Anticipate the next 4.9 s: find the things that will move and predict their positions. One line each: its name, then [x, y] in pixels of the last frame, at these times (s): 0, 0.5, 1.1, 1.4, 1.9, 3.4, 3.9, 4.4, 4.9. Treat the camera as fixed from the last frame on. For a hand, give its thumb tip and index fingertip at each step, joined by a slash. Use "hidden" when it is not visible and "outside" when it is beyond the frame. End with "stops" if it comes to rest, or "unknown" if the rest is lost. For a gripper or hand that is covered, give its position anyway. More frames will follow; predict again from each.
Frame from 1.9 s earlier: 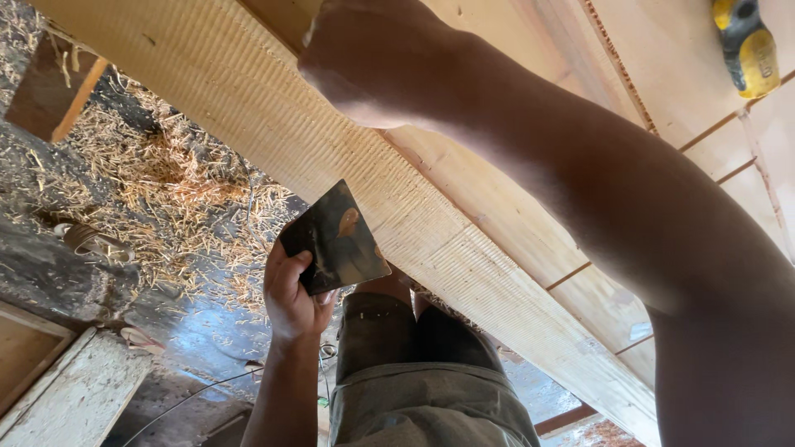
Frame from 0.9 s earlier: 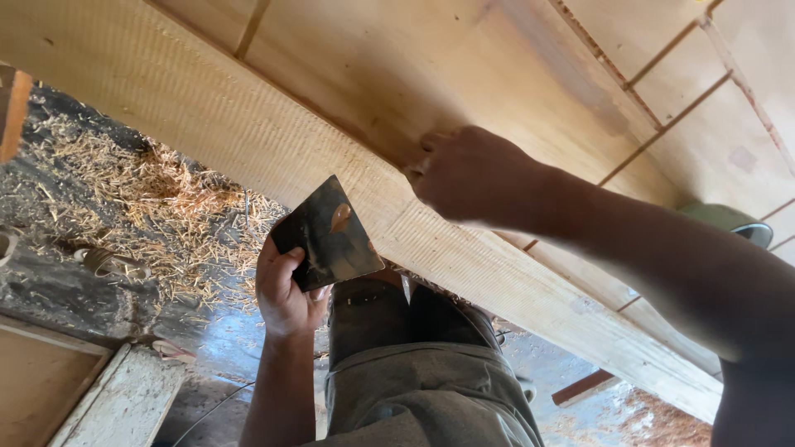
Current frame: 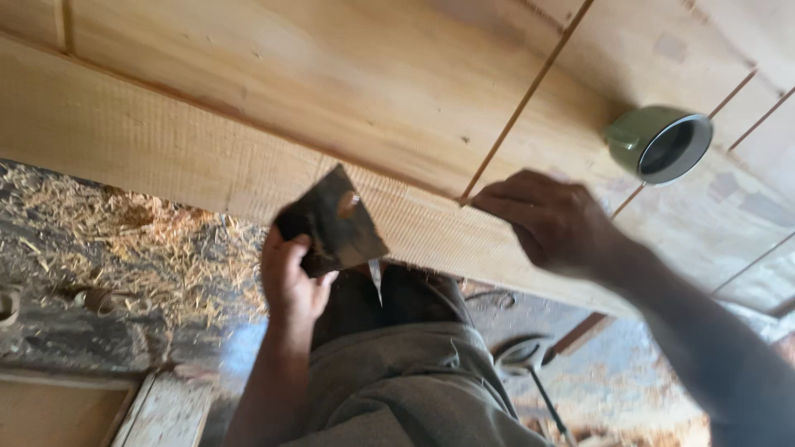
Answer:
wide dark metal scraper with putty: [332, 225] [409, 215] [418, 231] [335, 241] [321, 271] [352, 217] [338, 242] [345, 240] [348, 241]
small dark metal scraper: [494, 204] [498, 219] [470, 242] [442, 222] hidden [467, 254] [432, 178] [433, 148] [516, 215]
left hand: [307, 238]/[311, 206] [379, 224]/[394, 206] [381, 224]/[402, 207] [308, 244]/[334, 220] [291, 277]/[313, 244] [325, 223]/[342, 199] [309, 253]/[328, 221] [315, 249]/[336, 221] [319, 249]/[338, 222]
right hand: [501, 218]/[474, 206] [488, 253]/[470, 232] [482, 232]/[457, 216] [443, 216]/[435, 205] [210, 112]/[229, 107] [470, 254]/[446, 241] [424, 238]/[436, 230] [421, 205]/[423, 189] [498, 256]/[497, 243]

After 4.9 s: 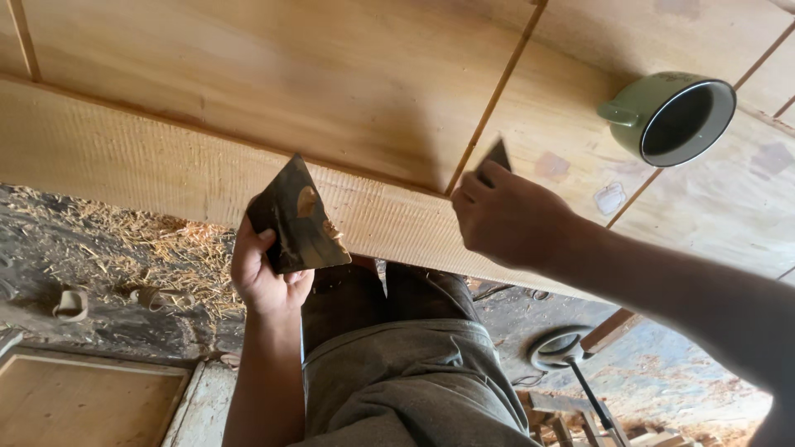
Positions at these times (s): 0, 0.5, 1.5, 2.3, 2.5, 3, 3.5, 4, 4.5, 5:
wide dark metal scraper with putty: [297, 221] [374, 186] [367, 155] [348, 164] [352, 168] [380, 181] [415, 190] [404, 144] [363, 159] [352, 169]
small dark metal scraper: [489, 168] [471, 238] [474, 199] [487, 169] [459, 200] [498, 182] [497, 187] [488, 222] [447, 188] [472, 183]
left hand: [264, 234]/[281, 201] [343, 200]/[358, 166] [342, 164]/[351, 132] [319, 172]/[329, 138] [323, 177]/[332, 143] [356, 184]/[368, 155] [393, 194]/[409, 172] [381, 158]/[384, 129] [338, 172]/[346, 139] [328, 181]/[335, 149]
right hand: [474, 219]/[472, 203] [486, 238]/[464, 224] [496, 207]/[467, 195] [478, 172]/[463, 158] [466, 206]/[444, 186] [497, 184]/[479, 178] [513, 194]/[494, 191] [497, 202]/[467, 207] [467, 195]/[448, 185] [473, 179]/[463, 174]

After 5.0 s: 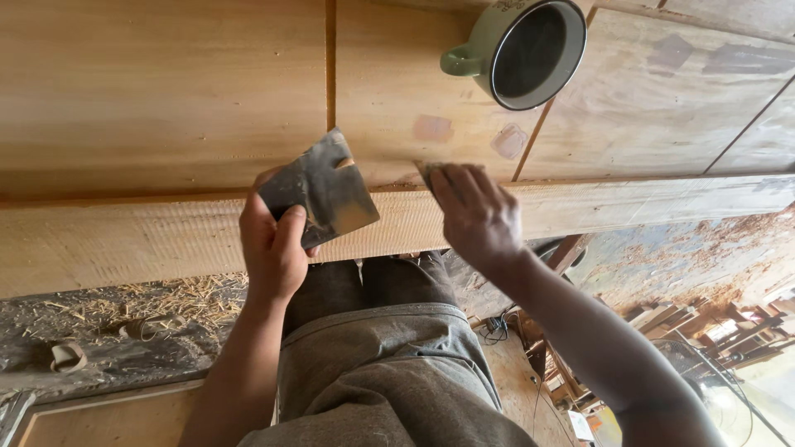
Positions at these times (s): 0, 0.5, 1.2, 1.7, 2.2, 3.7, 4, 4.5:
wide dark metal scraper with putty: [319, 191] [339, 203] [359, 207] [369, 209] [376, 213] [354, 234] [365, 229] [380, 218]
small dark metal scraper: [442, 178] [464, 172] [481, 152] [468, 189] [463, 191] hidden hidden [426, 50]
left hand: [297, 210]/[297, 175] [318, 217]/[321, 186] [339, 222]/[344, 190] [348, 223]/[349, 184] [355, 224]/[362, 185] [336, 258]/[323, 225] [347, 251]/[334, 216] [361, 243]/[350, 210]
right hand: [442, 173]/[431, 170] [483, 173]/[458, 169] [489, 156]/[477, 152] [485, 173]/[462, 174] [480, 191]/[468, 179] [260, 71]/[272, 67] [337, 97]/[357, 86] [428, 130]/[439, 117]

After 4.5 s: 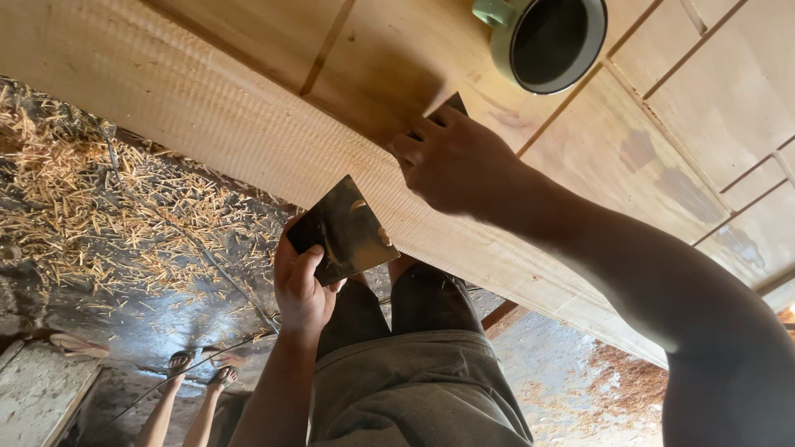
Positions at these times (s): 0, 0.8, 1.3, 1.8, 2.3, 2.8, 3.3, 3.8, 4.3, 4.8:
wide dark metal scraper with putty: [343, 233] [368, 207] [352, 219] [333, 240] [341, 246] [353, 248] [378, 227] [273, 206] [240, 208] [269, 217]
small dark metal scraper: [447, 114] [437, 208] [457, 188] [420, 128] [386, 70] [454, 127] [500, 211] [420, 201] [357, 142] [351, 191]
left hand: [317, 248]/[318, 214] [340, 225]/[339, 192] [325, 239]/[329, 203] [306, 263]/[305, 223] [314, 264]/[317, 227] [326, 266]/[327, 229] [356, 243]/[354, 213] [242, 227]/[253, 192] [203, 222]/[217, 182] [233, 221]/[250, 186]
right hand: [421, 176]/[434, 170] [464, 220]/[439, 201] [469, 195]/[439, 184] [235, 63]/[241, 53] [387, 150]/[395, 135] [451, 192]/[457, 182] [500, 218]/[481, 204] [424, 214]/[410, 201] [363, 150]/[352, 125] [364, 205]/[346, 186]

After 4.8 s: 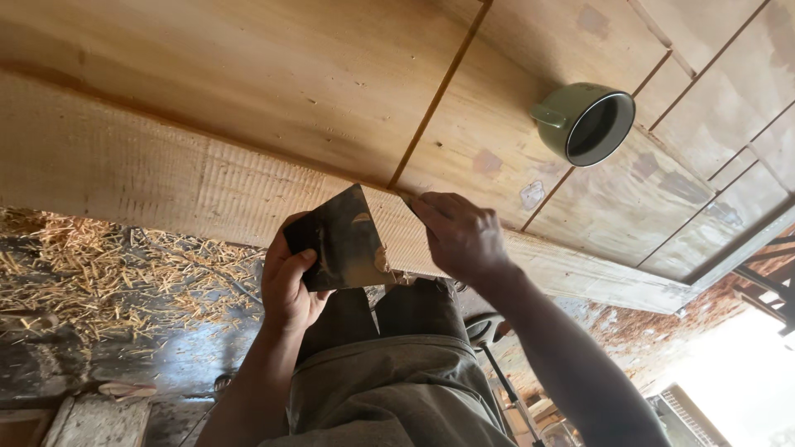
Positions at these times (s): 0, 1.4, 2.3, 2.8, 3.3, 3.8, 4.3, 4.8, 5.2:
wide dark metal scraper with putty: [339, 243] [352, 238] [360, 236] [363, 254] [299, 250] [283, 241] [276, 239] stops
small dark metal scraper: [414, 204] [431, 211] [475, 197] [476, 226] [370, 170] [378, 158] [348, 185] [331, 174] [392, 206]
left hand: [309, 255]/[315, 218] [324, 247]/[331, 214] [335, 245]/[339, 212] [338, 265]/[339, 233] [275, 268]/[274, 231] [259, 259]/[261, 225] [248, 257]/[250, 219] stops
right hand: [428, 214]/[409, 200] [451, 225]/[432, 218] [485, 198]/[465, 188] [472, 233]/[458, 230] [380, 175]/[367, 159] [388, 170]/[371, 163] [361, 189]/[343, 180] [336, 178]/[322, 170] [393, 205]/[382, 189]

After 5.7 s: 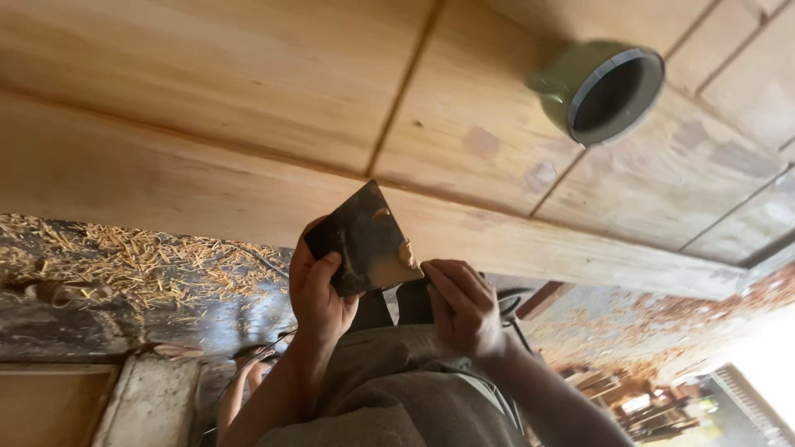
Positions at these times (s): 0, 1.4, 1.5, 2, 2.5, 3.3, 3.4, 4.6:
wide dark metal scraper with putty: [363, 242] [419, 253] [425, 257] [429, 239] [425, 239] [422, 238] [421, 238] [403, 235]
small dark metal scraper: hidden [518, 192] [515, 204] [526, 203] [545, 176] [510, 210] [499, 210] [520, 205]
left hand: [337, 255]/[335, 218] [397, 266]/[396, 233] [403, 265]/[404, 232] [408, 249]/[411, 219] [403, 249]/[405, 218] [400, 249]/[403, 218] [399, 250]/[402, 219] [381, 246]/[382, 214]
right hand: [439, 279]/[433, 260] [531, 200]/[508, 190] [534, 207]/[507, 198] [542, 210]/[521, 192] [560, 185]/[534, 172] [518, 212]/[495, 197] [517, 210]/[492, 199] [512, 197]/[501, 186]

